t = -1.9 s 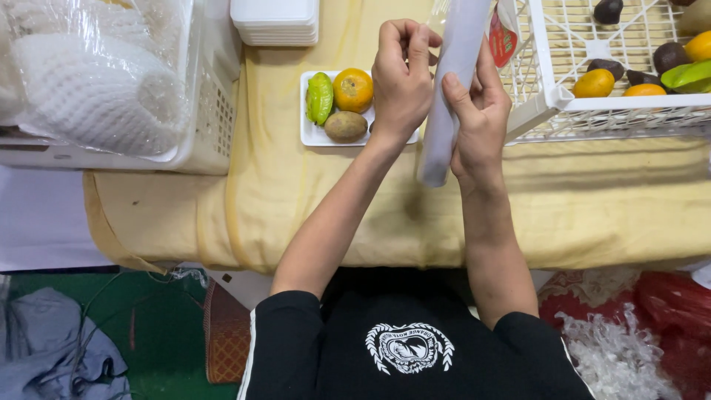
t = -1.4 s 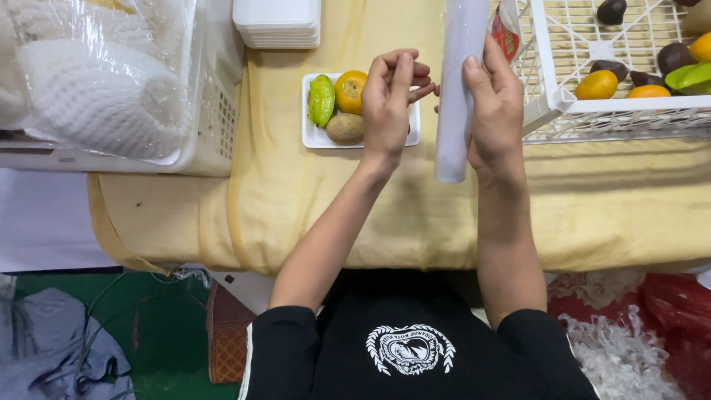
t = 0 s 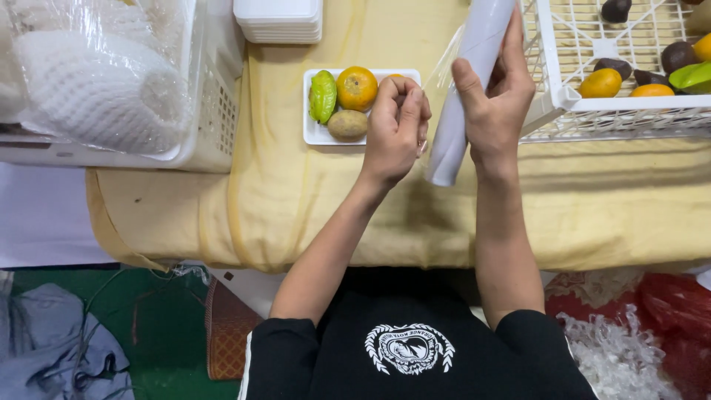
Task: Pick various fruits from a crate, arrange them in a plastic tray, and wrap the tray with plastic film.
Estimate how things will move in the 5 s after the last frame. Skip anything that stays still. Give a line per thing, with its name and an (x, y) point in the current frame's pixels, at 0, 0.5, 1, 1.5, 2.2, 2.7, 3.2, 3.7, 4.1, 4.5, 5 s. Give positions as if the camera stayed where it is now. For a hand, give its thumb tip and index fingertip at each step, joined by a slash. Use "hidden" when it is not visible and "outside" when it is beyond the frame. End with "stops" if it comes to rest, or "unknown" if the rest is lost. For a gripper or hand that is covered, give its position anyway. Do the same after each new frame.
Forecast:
roll of plastic film: (475, 64) (470, 77) (468, 81) (453, 81) (454, 82) (458, 86) (463, 79) (424, 97) (416, 88) (471, 62) (471, 59)
left hand: (418, 92)/(415, 101) (411, 1)/(456, 17) outside/(386, 0) (359, 16)/(427, 26) (411, 21)/(431, 51) (368, 13)/(377, 31) outside/(321, 13) (269, 10)/(274, 26) (265, 34)/(317, 32) (392, 97)/(409, 109) (333, 98)/(338, 114)
right hand: (457, 59)/(516, 5) (485, 69)/(481, 23) (459, 96)/(493, 41) (448, 86)/(482, 21) (459, 81)/(485, 22) (440, 101)/(450, 64) (432, 114)/(443, 92) (418, 140)/(404, 131) (411, 113)/(407, 97) (452, 48)/(462, 30) (445, 52)/(470, 23)

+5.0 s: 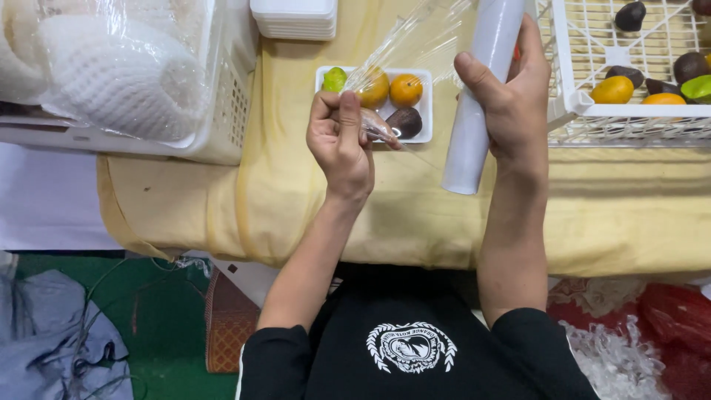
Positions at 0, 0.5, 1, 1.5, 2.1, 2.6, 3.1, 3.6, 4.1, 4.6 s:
roll of plastic film: (489, 61) (478, 67) (502, 69) (513, 73) (502, 84) (501, 95) (470, 94) (505, 92) (505, 85) (495, 90)
left hand: (350, 95)/(354, 111) (394, 117)/(451, 132) (408, 115)/(411, 126) (407, 111)/(436, 125) (441, 8)/(456, 21) (402, 8)/(420, 17) (364, 17)/(382, 22) (373, 18)/(393, 27) (320, 22)/(336, 22) (256, 10)/(275, 15)
right hand: (463, 53)/(489, 26) (486, 31)/(467, 20) (499, 41)/(503, 21) (524, 43)/(509, 27) (509, 85)/(485, 85) (510, 104)/(478, 104) (478, 110)/(462, 95) (514, 118)/(478, 105) (474, 109)/(501, 89) (475, 117)/(466, 93)

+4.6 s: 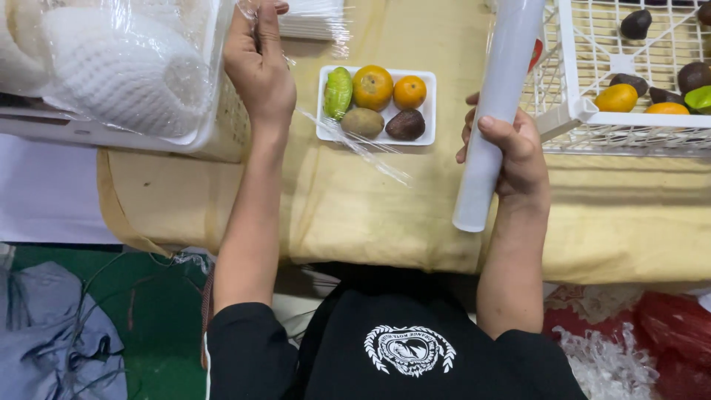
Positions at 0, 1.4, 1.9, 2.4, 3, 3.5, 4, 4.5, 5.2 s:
roll of plastic film: (502, 93) (513, 100) (498, 104) (487, 123) (487, 128) stops
left hand: (264, 7)/(283, 12) (269, 44)/(285, 51) (267, 73)/(278, 49) (277, 85)/(280, 43) (288, 84)/(303, 82) (317, 72)/(316, 51) (283, 57)/(284, 44) (293, 69)/(289, 60) (273, 69)/(283, 42)
right hand: (481, 120)/(473, 96) (499, 134)/(538, 87) (489, 121)/(512, 77) (470, 143)/(481, 104) (471, 151)/(475, 111) (459, 107)/(462, 73) (439, 113)/(442, 87) (434, 116)/(435, 105) (434, 117)/(442, 113)

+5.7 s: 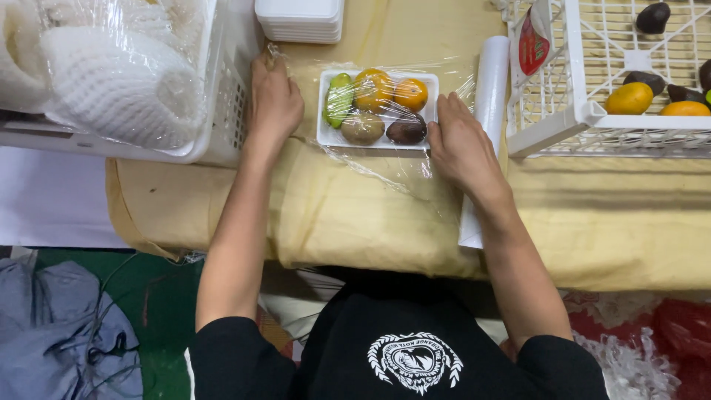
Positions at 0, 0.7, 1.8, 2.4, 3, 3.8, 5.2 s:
white tray of assorted fruit: (378, 110) (378, 110) (378, 110) (378, 110) (378, 110) (380, 108) (417, 106)
left hand: (290, 79)/(281, 59) (338, 54)/(344, 56) (342, 59)/(338, 64) (342, 62)/(336, 65) (324, 63)/(314, 40) (366, 89)/(318, 70) (384, 94)/(378, 87)
right hand: (433, 123)/(438, 120) (410, 50)/(400, 37) (376, 55)/(380, 59) (380, 54)/(382, 56) (433, 63)/(438, 35) (413, 134)/(435, 98) (493, 125)/(498, 96)

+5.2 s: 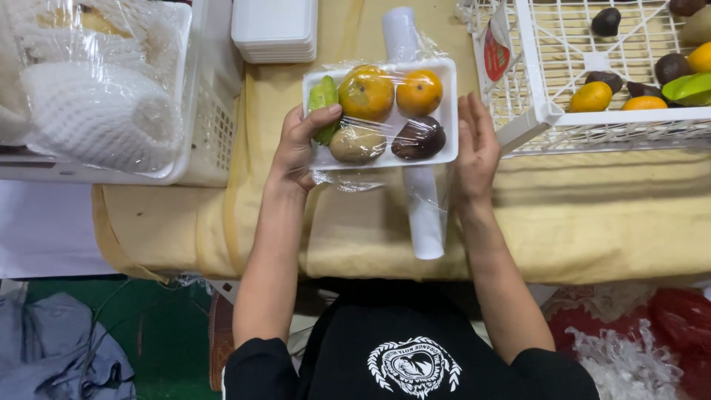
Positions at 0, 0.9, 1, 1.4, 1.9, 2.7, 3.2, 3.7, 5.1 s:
roll of plastic film: (414, 131) (384, 130) (363, 139) (360, 119) (361, 132) (358, 136) (311, 123) (307, 124) (279, 113)
white tray of assorted fruit: (380, 113) (372, 121) (378, 119) (392, 123) (378, 123) (357, 129) (392, 125) (409, 124) (317, 124)
left hand: (348, 104)/(343, 99) (317, 128)/(323, 104) (328, 124)/(335, 105) (351, 131)/(352, 116) (322, 104)/(343, 105) (329, 111)/(366, 113) (311, 96)/(324, 106) (326, 112)/(321, 108) (281, 88)/(267, 69)
right hand: (460, 127)/(463, 100) (420, 85)/(399, 82) (425, 84)/(398, 81) (453, 87)/(394, 82) (428, 111)/(412, 99) (412, 109)/(392, 113) (453, 107)/(427, 109) (466, 107)/(442, 108) (348, 103)/(357, 84)

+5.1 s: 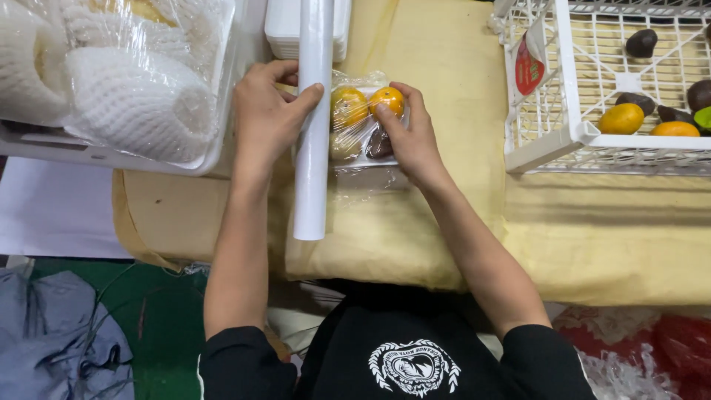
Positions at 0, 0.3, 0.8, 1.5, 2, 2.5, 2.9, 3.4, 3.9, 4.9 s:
roll of plastic film: (313, 111) (321, 116) (321, 119) (332, 112) (341, 112) (344, 113) (346, 108) (353, 116) (334, 125) (307, 128)
left hand: (318, 86)/(305, 65) (322, 91)/(299, 64) (290, 91)/(302, 85) (306, 133)/(306, 72) (316, 134)/(316, 76) (316, 130)/(318, 79) (323, 130)/(317, 80) (328, 125)/(323, 83) (319, 126)/(315, 83) (327, 166)/(295, 124)
right hand: (381, 106)/(390, 87) (378, 113)/(394, 87) (313, 113)/(329, 103) (327, 109)/(341, 107) (338, 106)/(342, 99) (330, 101)/(341, 105) (325, 95)/(350, 84) (338, 84)/(350, 88) (312, 87)/(332, 98) (360, 152)/(348, 133)

